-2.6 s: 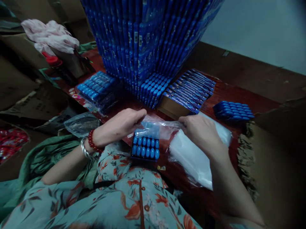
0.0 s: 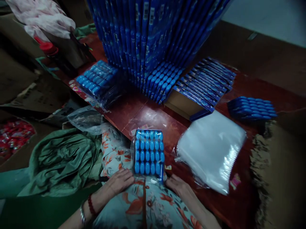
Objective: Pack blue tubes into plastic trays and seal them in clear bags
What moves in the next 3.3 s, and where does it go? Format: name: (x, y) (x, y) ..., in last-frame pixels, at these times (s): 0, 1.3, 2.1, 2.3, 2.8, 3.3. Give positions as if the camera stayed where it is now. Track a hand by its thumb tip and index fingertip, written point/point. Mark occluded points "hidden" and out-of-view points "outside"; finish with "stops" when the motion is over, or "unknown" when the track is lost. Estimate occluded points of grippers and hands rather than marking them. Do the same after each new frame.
tray of blue tubes: (149, 154) (154, 107) (153, 111) (150, 112) (147, 110) (153, 113)
clear plastic bag: (148, 156) (156, 103) (152, 107) (150, 108) (148, 107) (154, 109)
left hand: (131, 179)/(131, 184) (140, 75)/(145, 75) (138, 65)/(140, 66) (137, 67)/(141, 72) (134, 71)/(139, 76) (131, 73)/(136, 80)
right hand: (167, 186)/(164, 190) (199, 77)/(195, 84) (139, 72)/(134, 65) (180, 30)/(174, 36) (158, 84)/(151, 70) outside

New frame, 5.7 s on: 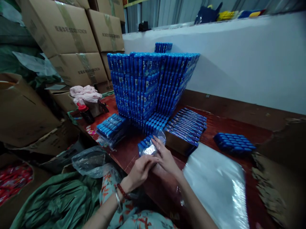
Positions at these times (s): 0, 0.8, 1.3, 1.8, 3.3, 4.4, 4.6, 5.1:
tray of blue tubes: (151, 145) (157, 160) (156, 176) (149, 174) (151, 161) stops
clear plastic bag: (152, 144) (157, 160) (156, 176) (149, 176) (151, 162) stops
left hand: (151, 162)/(156, 161) (142, 186)/(146, 188) (138, 196)/(142, 194) (129, 190)/(133, 186) (149, 179)/(141, 162) (150, 180)/(141, 163) stops
right hand: (158, 154)/(152, 139) (178, 164)/(175, 169) (173, 176)/(170, 178) (164, 185)/(164, 189) (162, 187)/(159, 170) (159, 186)/(161, 170) (156, 182)/(160, 170) (161, 169)/(164, 171)

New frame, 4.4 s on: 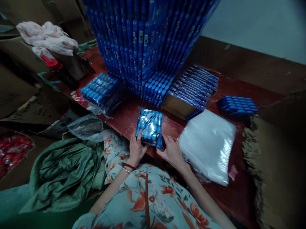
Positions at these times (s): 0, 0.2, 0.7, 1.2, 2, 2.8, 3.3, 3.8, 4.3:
tray of blue tubes: (150, 127) (149, 127) (149, 127) (147, 126) (146, 125) (143, 124) (141, 123) (142, 123) (144, 122)
clear plastic bag: (150, 128) (149, 128) (149, 127) (147, 127) (145, 126) (142, 125) (140, 124) (141, 124) (144, 123)
left hand: (149, 142)/(140, 130) (148, 142)/(140, 130) (148, 142)/(141, 130) (151, 145)/(144, 132) (143, 144)/(146, 138) (136, 145)/(132, 139) (131, 139)/(129, 138) (134, 146)/(131, 138) (136, 146)/(139, 136)
right hand: (158, 147)/(160, 134) (155, 145)/(159, 134) (160, 133)/(163, 135) (158, 140)/(159, 132) (153, 134)/(157, 137) (145, 138)/(146, 137) (141, 140)/(140, 143) (141, 139)/(143, 141) (148, 131)/(151, 135)

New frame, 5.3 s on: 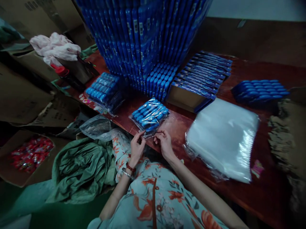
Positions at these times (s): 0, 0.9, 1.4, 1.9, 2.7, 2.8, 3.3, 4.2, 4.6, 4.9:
tray of blue tubes: (150, 116) (148, 113) (147, 113) (144, 114) (145, 115) (149, 116) (139, 120) stops
clear plastic bag: (150, 117) (147, 115) (146, 114) (143, 115) (145, 117) (148, 117) (139, 122) (139, 125) stops
left hand: (144, 137)/(146, 132) (137, 129)/(137, 122) (135, 128)/(132, 117) (128, 133)/(128, 130) (145, 137)/(141, 136) (140, 138)/(138, 138) (126, 147)/(126, 143) (136, 144)/(139, 140) unknown
right hand: (156, 134)/(158, 132) (141, 169)/(141, 172) (157, 128)/(155, 133) (143, 116)/(143, 116) (150, 118)/(147, 120) (154, 118)/(151, 120) (146, 128)/(146, 126) (145, 134)/(149, 133) (144, 137)/(144, 136) (147, 133)/(149, 127)

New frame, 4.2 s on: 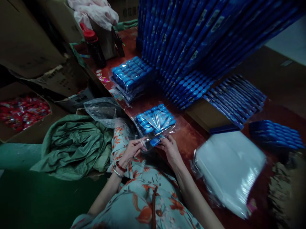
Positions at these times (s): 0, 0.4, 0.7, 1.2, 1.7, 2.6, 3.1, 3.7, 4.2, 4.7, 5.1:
right hand: (160, 137)/(163, 137) (158, 139)/(158, 138) (164, 136)/(167, 131) (158, 133)/(161, 133) (155, 135)/(154, 137) (147, 139)/(148, 136) (149, 139)/(145, 135) (148, 135)/(148, 135) (157, 136)/(154, 134) (149, 137)/(150, 132) (149, 134)/(150, 132)

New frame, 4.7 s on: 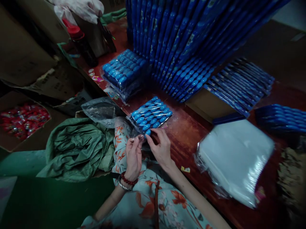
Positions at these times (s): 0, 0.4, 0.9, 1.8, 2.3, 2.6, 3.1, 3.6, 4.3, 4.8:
tray of blue tubes: (151, 115) (151, 115) (151, 116) (151, 115) (151, 116) (150, 117) (151, 116) (151, 116) (151, 116) (157, 113)
clear plastic bag: (151, 117) (150, 117) (151, 118) (150, 117) (150, 118) (150, 118) (150, 118) (150, 118) (151, 117) (157, 114)
left hand: (138, 138)/(136, 141) (138, 138)/(137, 139) (142, 139)/(137, 139) (143, 138)/(139, 138) (134, 142)/(134, 137) (134, 137)/(132, 133) (138, 141)/(136, 138) (140, 139)/(137, 135) (142, 119)/(136, 117) (153, 108)/(149, 113)
right hand: (149, 135)/(150, 130) (148, 132)/(149, 130) (154, 137)/(146, 129) (151, 134)/(146, 133) (146, 141)/(149, 126) (149, 145)/(149, 130) (140, 143)/(140, 143) (141, 138)/(140, 138) (138, 143)/(137, 148) (138, 139)/(137, 143)

